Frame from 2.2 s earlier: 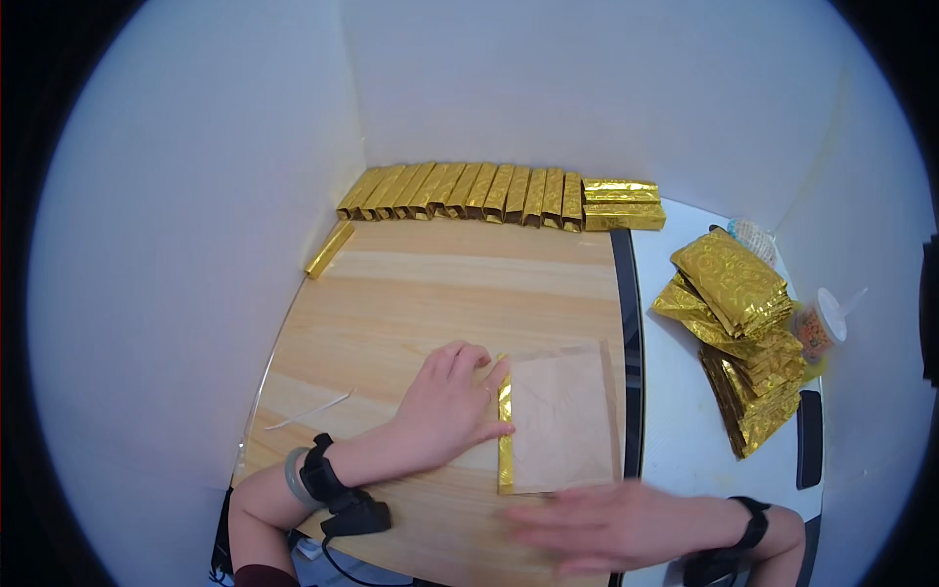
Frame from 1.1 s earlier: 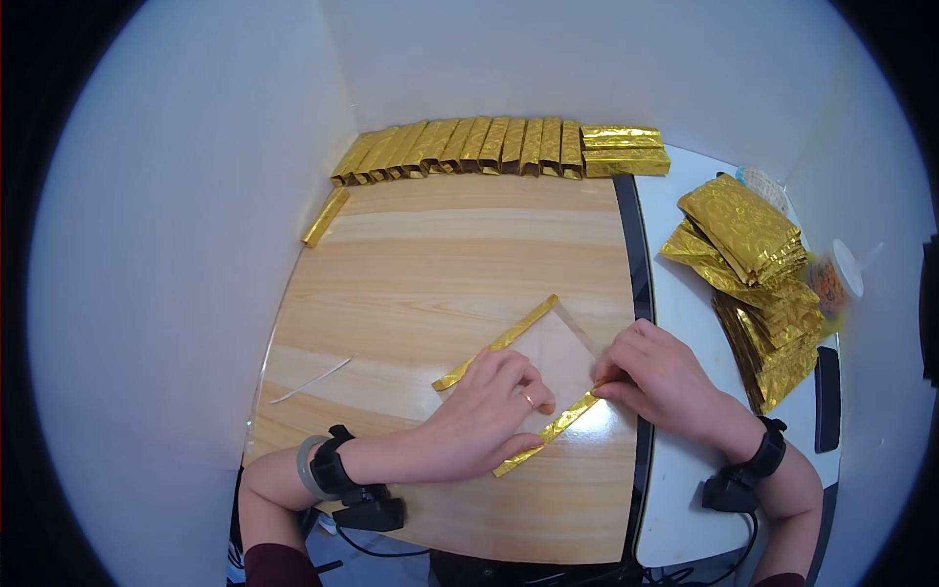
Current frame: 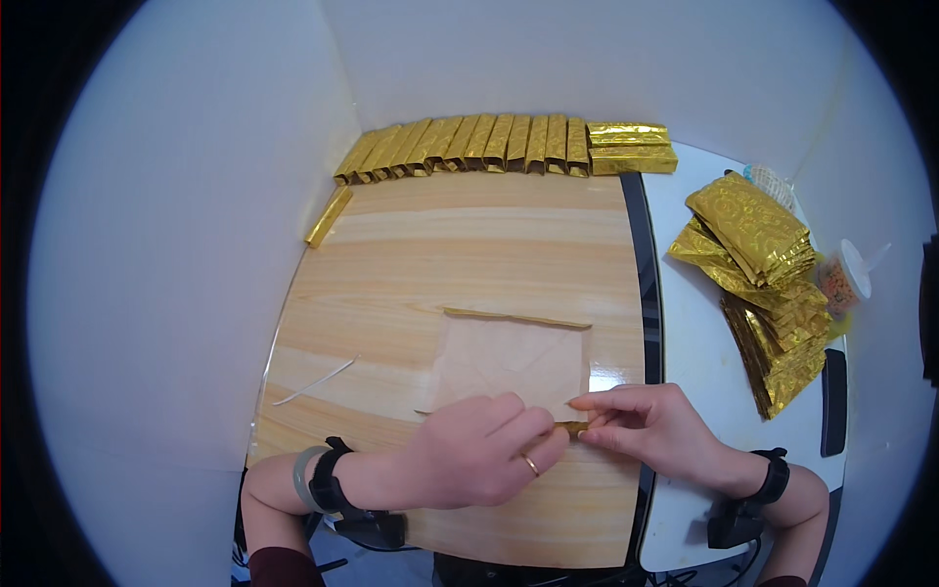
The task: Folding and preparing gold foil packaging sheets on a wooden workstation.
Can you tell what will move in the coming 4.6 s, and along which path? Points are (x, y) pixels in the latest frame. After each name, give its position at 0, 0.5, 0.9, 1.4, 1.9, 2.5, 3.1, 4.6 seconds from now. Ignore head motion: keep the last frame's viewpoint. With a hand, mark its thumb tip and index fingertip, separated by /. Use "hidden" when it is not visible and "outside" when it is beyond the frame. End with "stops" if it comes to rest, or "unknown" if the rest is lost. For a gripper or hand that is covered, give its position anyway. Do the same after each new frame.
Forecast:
gold foil sheet with pale paper backing: (511, 370) (506, 338) (552, 329) (554, 324) (556, 324) (560, 325) (560, 323) (570, 350)
left hand: (534, 449)/(553, 433) (512, 421)/(528, 415) (519, 410)/(523, 404) (530, 412)/(521, 394) (523, 393)/(517, 389) (520, 396)/(520, 384) (520, 404)/(553, 391) (516, 408)/(502, 322)
right hand: (585, 439)/(573, 406) (620, 393)/(622, 347) (618, 391)/(619, 378) (627, 386)/(624, 370) (624, 380)/(622, 372) (616, 384)/(621, 373) (629, 401)/(605, 382) (568, 474)/(539, 409)

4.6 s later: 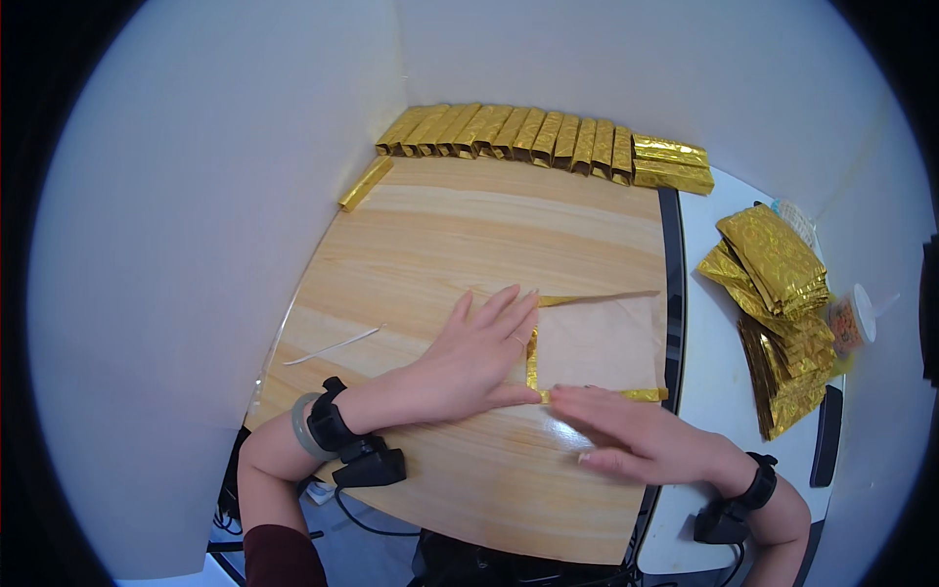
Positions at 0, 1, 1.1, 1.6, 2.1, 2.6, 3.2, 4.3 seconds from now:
gold foil sheet with pale paper backing: (596, 346) (592, 351) (592, 352) (575, 346) (580, 333) stops
left hand: (533, 398)/(530, 311) (533, 403)/(530, 312) (533, 403)/(530, 312) (559, 435)/(593, 399) (522, 368)/(551, 358) (556, 416)/(550, 394) (548, 400)/(545, 393) (541, 407)/(554, 406)
right hand: (582, 467)/(559, 401) (611, 400)/(642, 307) (613, 401)/(645, 307) (598, 400)/(640, 314) (641, 385)/(637, 337) (639, 385)/(639, 370) (639, 389)/(637, 383) (644, 395)/(645, 385)

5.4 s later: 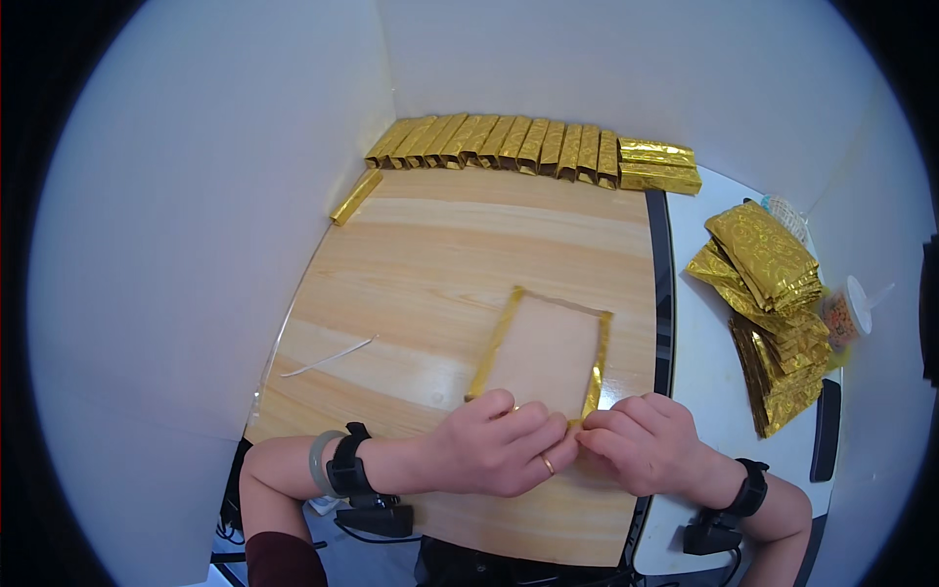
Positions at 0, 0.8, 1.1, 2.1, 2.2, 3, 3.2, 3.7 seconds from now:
gold foil sheet with pale paper backing: (543, 360) (563, 334) (560, 335) (558, 329) (558, 329) (568, 341) (569, 348) (569, 351)
left hand: (548, 439)/(555, 433) (518, 407)/(515, 399) (527, 406)/(522, 391) (524, 404)/(511, 400) (527, 407)/(516, 399) (521, 409)/(518, 397) (511, 420)/(516, 414) (506, 422)/(510, 413)
right hand: (594, 444)/(584, 429) (635, 368)/(637, 340) (627, 379)/(631, 355) (636, 361)/(635, 346) (636, 361)/(631, 347) (644, 382)/(639, 370) (639, 393)/(633, 376) (640, 403)/(622, 378)

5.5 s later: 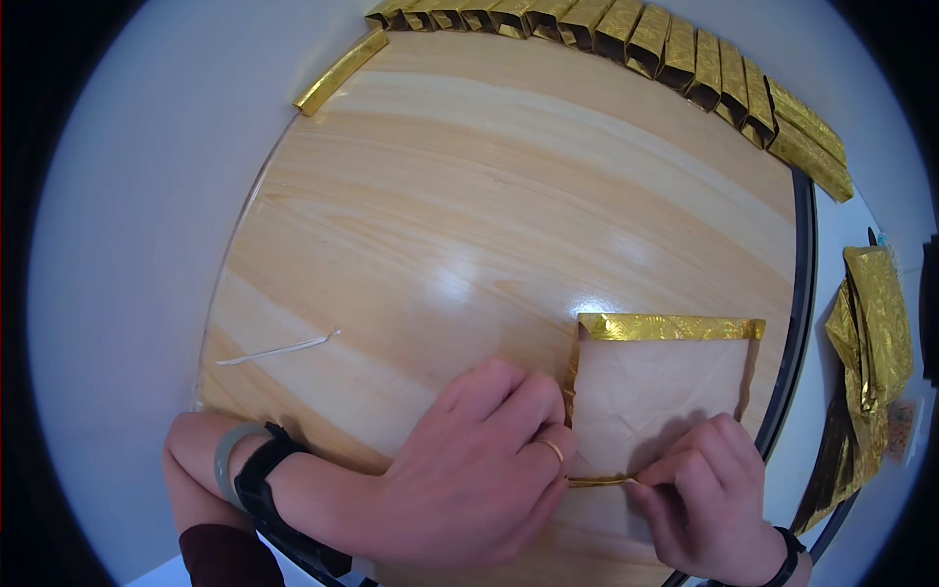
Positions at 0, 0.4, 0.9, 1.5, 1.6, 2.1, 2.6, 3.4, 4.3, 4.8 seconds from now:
gold foil sheet with pale paper backing: (663, 399) (664, 400) (662, 398) (652, 400) (653, 402) (642, 400) (636, 392) (634, 396) stops
left hand: (550, 486)/(549, 475) (545, 491)/(549, 476) (542, 491)/(545, 476) (543, 492)/(582, 493) (542, 489)/(584, 495) (521, 480)/(608, 488) (533, 479)/(588, 481) (505, 480)/(589, 489) (503, 493)/(577, 483) (537, 493)/(609, 486)
right hand: (632, 486)/(653, 479) (630, 479)/(655, 468) (630, 477)/(654, 471) (661, 489)/(673, 479) (682, 487)/(687, 475) (688, 476)/(698, 463) (716, 484)/(740, 467) (718, 471)/(731, 461) (713, 502)/(701, 465) (708, 506)/(672, 468)

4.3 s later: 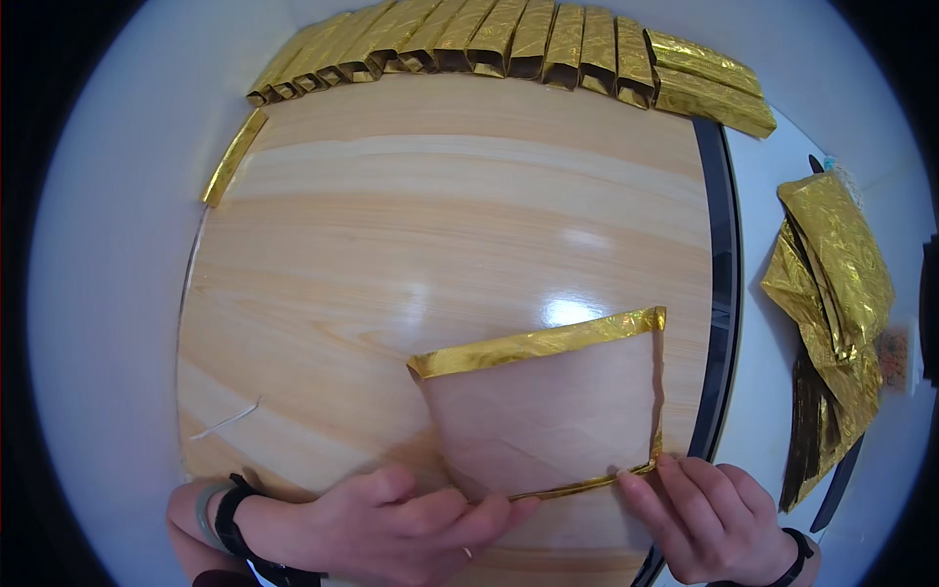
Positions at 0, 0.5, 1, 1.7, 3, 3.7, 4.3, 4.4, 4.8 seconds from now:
left hand: (442, 520)/(509, 503) (473, 517)/(543, 502) (465, 517)/(543, 492) (421, 518)/(506, 498) (455, 529)/(511, 507) (441, 528)/(457, 494) (420, 527)/(441, 507) (442, 517)/(453, 503) (465, 492)/(451, 491)
right hand: (668, 503)/(633, 472) (664, 506)/(603, 478) (666, 503)/(608, 472) (680, 510)/(630, 468) (660, 502)/(583, 480) (663, 501)/(619, 469) (676, 486)/(646, 453) (675, 478)/(650, 450) (661, 455)/(654, 444)

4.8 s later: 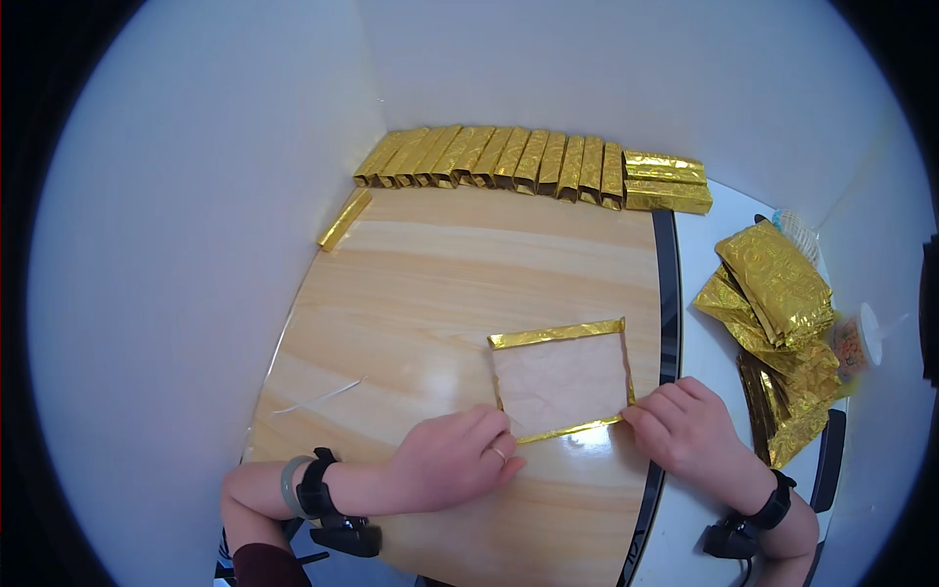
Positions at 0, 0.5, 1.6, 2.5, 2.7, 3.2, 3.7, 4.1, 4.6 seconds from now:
gold foil sheet with pale paper backing: (563, 382) (563, 409) (562, 410) (559, 390) (560, 387) (561, 388) (583, 430) (593, 469) (555, 462)
left hand: (503, 457)/(495, 449) (493, 460)/(493, 452) (496, 462)/(494, 455) (495, 382)/(492, 375) (494, 378)/(492, 370) (492, 372)/(492, 361) (497, 426)/(516, 394) (484, 471)/(516, 450) (471, 501)/(499, 499)
right hand: (643, 428)/(635, 414) (633, 441)/(636, 429) (640, 438)/(641, 418) (625, 369)/(625, 365) (626, 366)/(627, 361) (624, 367)/(628, 356) (676, 408)/(667, 391) (693, 471)/(674, 456) (642, 485)/(604, 469)

